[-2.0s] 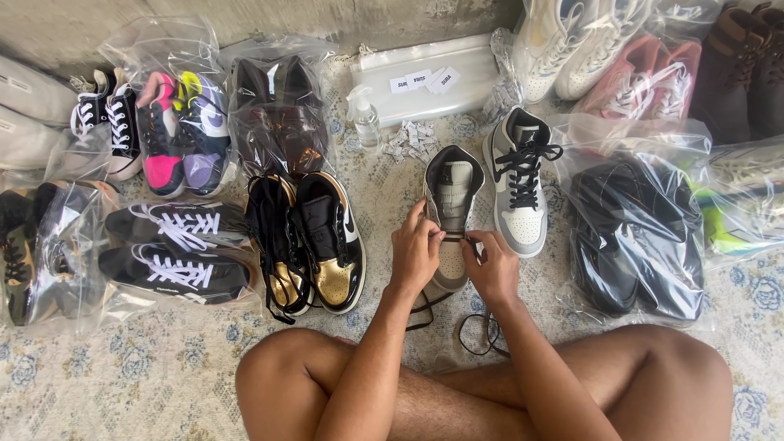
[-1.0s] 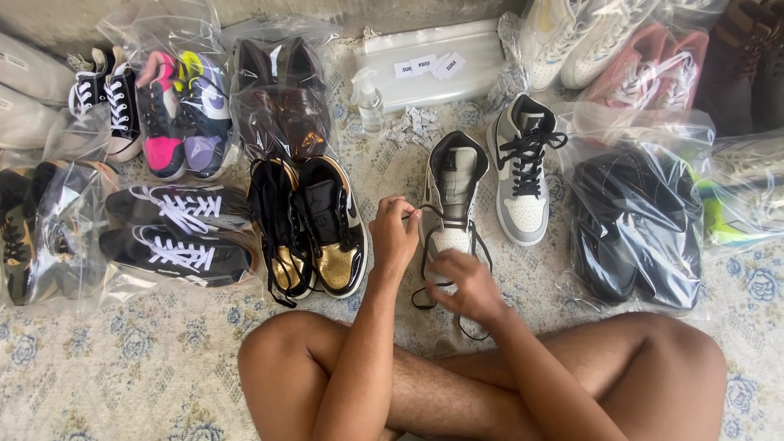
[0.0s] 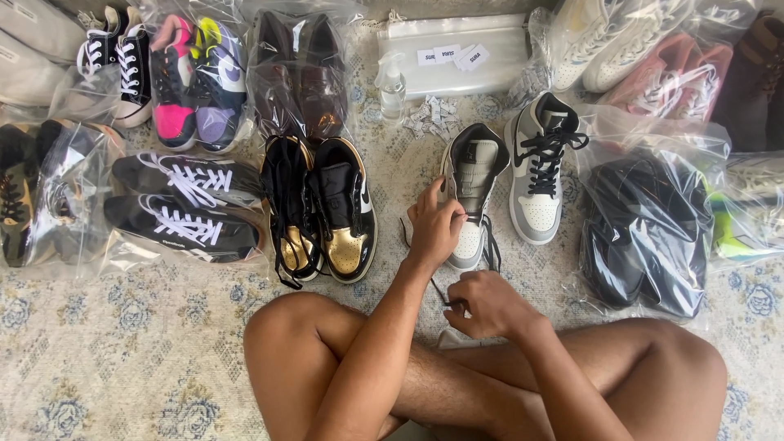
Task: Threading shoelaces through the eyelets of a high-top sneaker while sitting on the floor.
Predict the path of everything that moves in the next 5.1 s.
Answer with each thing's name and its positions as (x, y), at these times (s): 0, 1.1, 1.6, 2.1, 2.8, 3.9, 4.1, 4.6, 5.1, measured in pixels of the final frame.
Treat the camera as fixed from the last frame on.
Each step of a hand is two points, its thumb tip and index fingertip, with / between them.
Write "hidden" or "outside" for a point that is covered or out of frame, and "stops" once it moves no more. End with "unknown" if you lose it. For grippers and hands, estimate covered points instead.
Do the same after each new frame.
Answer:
loose black shoelace: (488, 239) (489, 242) (488, 242) (484, 234) (471, 219) (487, 239) (487, 239) (488, 237) (482, 237)
right hand: (450, 316)/(458, 311) (545, 303)/(542, 295) (525, 294)/(532, 296) (443, 311)/(453, 318) (481, 225)/(483, 228) (451, 288)/(460, 284) (456, 290)/(464, 289) (469, 301)/(474, 302) (497, 279)/(491, 265)

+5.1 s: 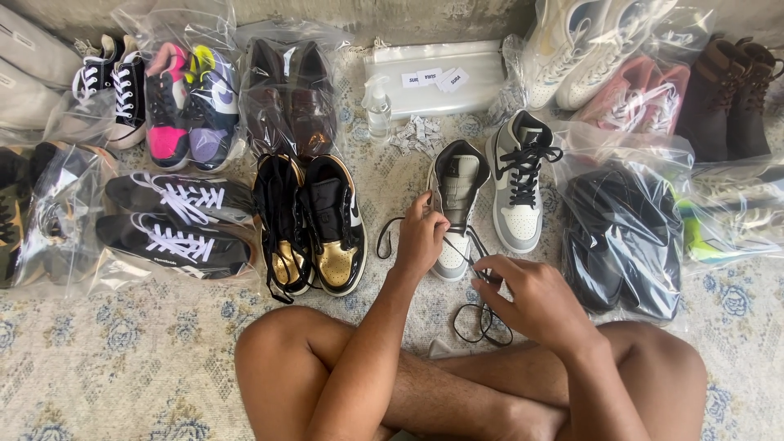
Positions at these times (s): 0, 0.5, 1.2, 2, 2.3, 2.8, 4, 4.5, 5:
loose black shoelace: (468, 245) (464, 230) (451, 229) (473, 242) (463, 254) (456, 242) (460, 251) stops
left hand: (446, 225)/(445, 225) (431, 220)/(433, 221) (411, 224)/(410, 223) (450, 226)/(446, 225) (446, 227)/(443, 227) (419, 216)/(419, 217) (450, 222)/(450, 223) (441, 209)/(440, 215) (451, 221)/(447, 219)
right hand: (483, 283)/(477, 270) (440, 272)/(451, 252) (435, 276)/(452, 255) (449, 291)/(460, 285) (468, 282)/(479, 280) (468, 270)/(479, 271) (463, 268)/(472, 268) stops

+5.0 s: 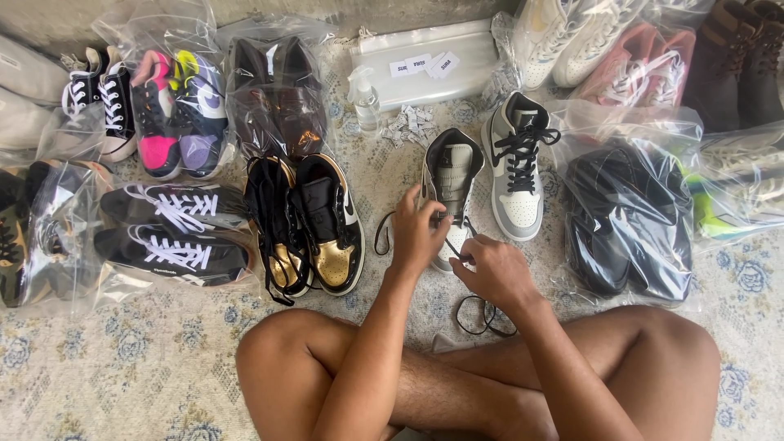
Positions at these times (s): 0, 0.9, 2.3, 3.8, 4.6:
loose black shoelace: (456, 243) (455, 223) (448, 223) (445, 222) (458, 224)
left hand: (447, 214)/(443, 211) (415, 214)/(413, 215) (423, 215)/(424, 214) (422, 212)/(418, 215) (449, 220)/(444, 221)
right hand: (458, 262)/(469, 261) (479, 235)/(483, 229) (467, 236)/(462, 221) (458, 227)/(448, 220) (463, 232)/(473, 217)

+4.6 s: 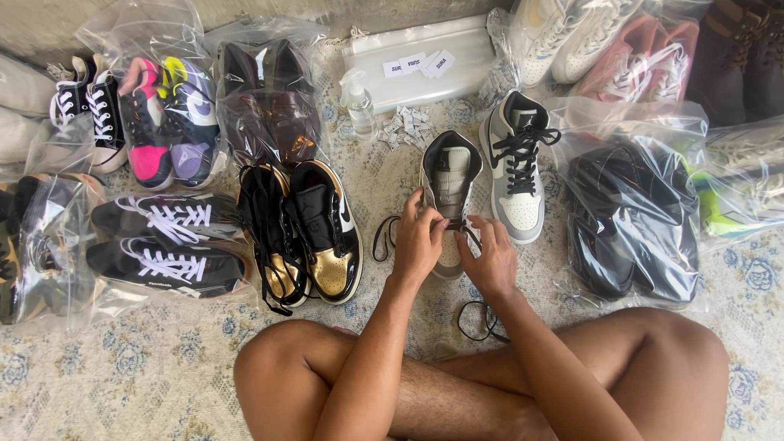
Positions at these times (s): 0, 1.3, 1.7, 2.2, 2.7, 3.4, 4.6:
loose black shoelace: (454, 225) (450, 227) (449, 226) (448, 227) (446, 221) (446, 219) (497, 261)
left hand: (445, 221)/(440, 222) (432, 221)/(425, 222) (428, 218)/(422, 221) (426, 222)/(421, 222) (434, 238)/(432, 240) (441, 261)/(440, 266) (487, 241)/(486, 252)
right hand: (460, 233)/(470, 217) (465, 233)/(473, 216) (461, 233)/(469, 218) (462, 231)/(469, 218) (458, 231)/(468, 216) (464, 230)/(464, 227) (449, 248)/(451, 248)

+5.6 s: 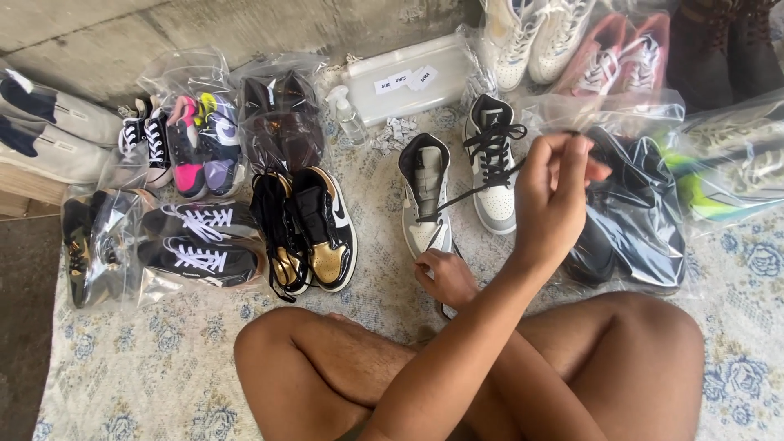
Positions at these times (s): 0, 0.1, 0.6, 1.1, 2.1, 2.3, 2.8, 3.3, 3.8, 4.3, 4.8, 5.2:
grey and white high-top sneaker: (426, 198) (425, 198) (421, 201) (426, 198) (424, 197) (424, 197) (424, 197) (425, 196) (432, 201) (422, 232) (427, 201) (426, 194)
loose black shoelace: (459, 198) (453, 203) (462, 228) (465, 223) (454, 244) (453, 243) (446, 223) (435, 222) (368, 245) (287, 226) (419, 230) (428, 226)
left hand: (578, 143)/(587, 147) (565, 167)/(572, 168) (462, 244)/(450, 239) (442, 227)/(435, 227) (459, 270)/(458, 273) (460, 272)/(453, 263) (447, 240)/(442, 225) (453, 252)/(448, 247) (448, 248)/(436, 219) (462, 261)/(456, 262) (448, 247)/(453, 247) (443, 243)/(448, 234)
right hand: (418, 264)/(420, 268) (417, 264)/(420, 267) (414, 278)/(420, 279) (413, 291)/(421, 287) (453, 233)/(455, 245) (453, 230)/(455, 247) (450, 222)/(438, 240) (428, 153)/(416, 187) (397, 199)/(386, 215) (288, 160)/(288, 170) (449, 228)/(429, 213) (464, 255)/(447, 233)

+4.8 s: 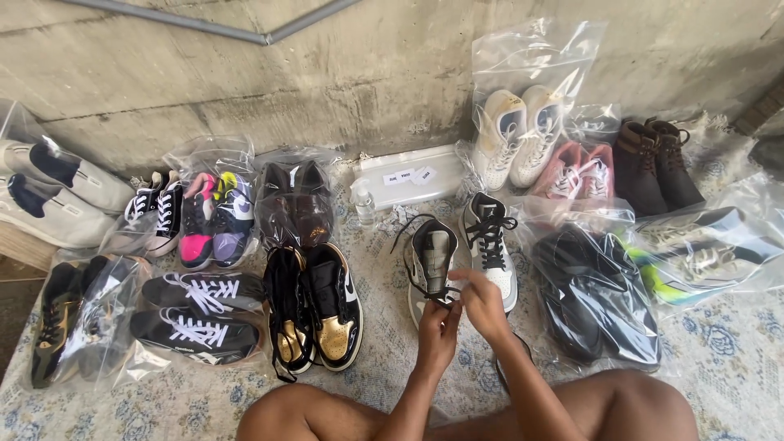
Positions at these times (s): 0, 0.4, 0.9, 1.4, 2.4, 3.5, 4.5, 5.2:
loose black shoelace: (435, 294) (440, 291) (448, 292) (456, 299) (438, 299) (432, 280) (449, 280) (464, 294)
left hand: (460, 310)/(463, 311) (459, 306)/(461, 298) (439, 298)/(449, 296) (439, 300)/(450, 303) (382, 268)/(386, 268) (377, 254)/(385, 259) (434, 282)/(437, 285) (420, 277)/(424, 279)
right hand: (466, 292)/(446, 278) (470, 319)/(454, 298) (462, 315)/(452, 301) (471, 323)/(460, 309) (481, 305)/(477, 320) (501, 287)/(490, 305) (469, 272)/(468, 283) (537, 326)/(535, 335)

